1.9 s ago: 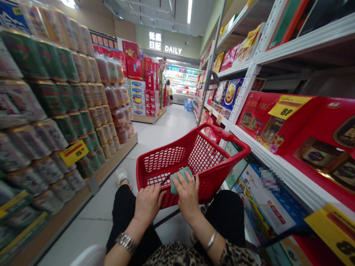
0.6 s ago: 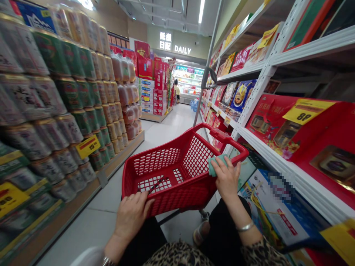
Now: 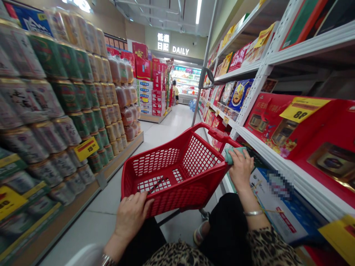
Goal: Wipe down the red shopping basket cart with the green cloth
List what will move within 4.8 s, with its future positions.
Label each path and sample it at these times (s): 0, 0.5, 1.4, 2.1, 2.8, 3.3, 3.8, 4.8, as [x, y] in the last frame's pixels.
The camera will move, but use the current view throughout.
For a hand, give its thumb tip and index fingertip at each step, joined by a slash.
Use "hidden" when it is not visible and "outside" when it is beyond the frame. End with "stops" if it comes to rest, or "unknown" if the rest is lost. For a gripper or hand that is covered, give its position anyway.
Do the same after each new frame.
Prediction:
red shopping basket cart: [173, 174] [172, 173] [174, 173] [176, 171] [176, 170] [175, 169] [176, 167] [191, 157]
green cloth: [234, 154] [222, 163] [169, 185] [206, 167] [228, 154] [202, 167] [181, 175] [198, 171]
left hand: [151, 198]/[147, 196] [151, 197]/[146, 197] [151, 196]/[147, 195] [152, 194]/[144, 199] [157, 192]/[149, 197] [157, 192]/[150, 196] [156, 190]/[149, 194] [171, 177]/[168, 165]
right hand: [234, 163]/[227, 151] [221, 171]/[214, 160] [163, 193]/[159, 185] [208, 175]/[198, 167] [228, 161]/[221, 152] [203, 175]/[194, 166] [181, 181]/[173, 175] [200, 178]/[191, 171]

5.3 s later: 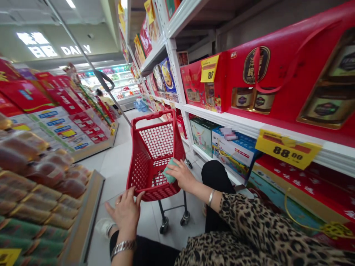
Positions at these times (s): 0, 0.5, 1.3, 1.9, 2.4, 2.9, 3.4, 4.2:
red shopping basket cart: [155, 159] [152, 157] [155, 157] [160, 158] [161, 160] [155, 168] [159, 165] [161, 164]
green cloth: [171, 170] [173, 169] [183, 166] [194, 152] [195, 147] [190, 148] [167, 160] [157, 166]
left hand: [139, 193]/[136, 190] [149, 187]/[145, 194] [164, 195]/[163, 187] [111, 171]/[88, 163] [115, 165]/[105, 168] [116, 180]/[105, 185] [64, 162]/[90, 157] [42, 180]/[86, 157]
right hand: [176, 175]/[164, 174] [174, 171]/[168, 172] [187, 167]/[179, 166] [198, 153]/[190, 150] [197, 149]/[191, 145] [192, 152]/[187, 147] [169, 164]/[161, 160] [159, 169]/[150, 164]

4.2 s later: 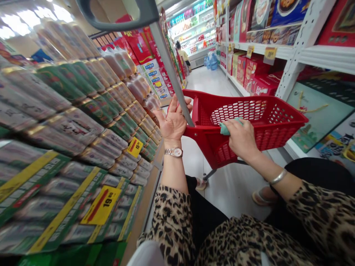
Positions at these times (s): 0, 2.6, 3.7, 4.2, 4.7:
red shopping basket cart: [241, 127] [235, 109] hidden hidden [239, 108]
green cloth: [229, 127] [215, 141] [309, 131] [294, 134] [233, 141]
left hand: [154, 103]/[177, 95] [181, 125]/[185, 124] unknown
right hand: [231, 131]/[221, 122] [218, 151]/[206, 138] [329, 142]/[301, 127] [306, 147]/[283, 131] [237, 150]/[222, 139]

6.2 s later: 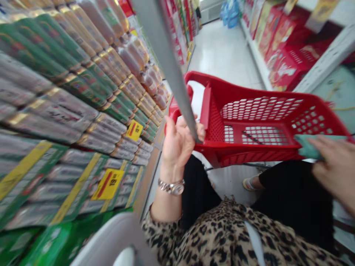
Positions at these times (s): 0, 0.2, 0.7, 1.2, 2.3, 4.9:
red shopping basket cart: [261, 126] [258, 119] [256, 112] [252, 111] [244, 115] hidden
green cloth: [313, 146] [273, 145] [222, 148] [201, 129] [202, 104] [288, 101]
left hand: [162, 113]/[194, 119] [165, 115]/[194, 124] [169, 128]/[191, 130] [171, 127]/[192, 132] [178, 131]/[190, 133] unknown
right hand: [308, 157]/[294, 137] [280, 157]/[263, 139] [231, 158]/[215, 143] [204, 132]/[193, 135] [205, 107]/[197, 109] [301, 107]/[283, 98]

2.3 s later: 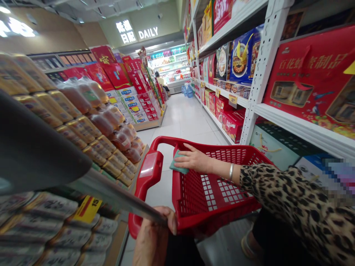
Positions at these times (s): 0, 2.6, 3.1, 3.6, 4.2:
green cloth: [179, 162] [245, 148] [263, 163] [272, 185] [208, 215]
right hand: [183, 164]/[175, 168] [256, 152]/[241, 145] [275, 172]/[256, 161] [287, 199]/[265, 183] [214, 224]/[198, 214]

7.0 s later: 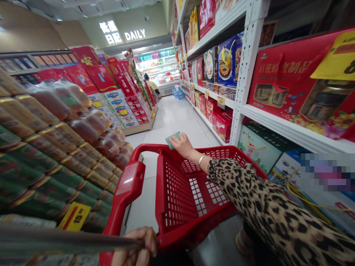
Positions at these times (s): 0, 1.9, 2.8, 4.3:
green cloth: [173, 140] [254, 178] [168, 196] [167, 198]
right hand: [174, 142]/[169, 140] [266, 188]/[249, 176] [181, 197]/[160, 194] [174, 195]/[161, 203]

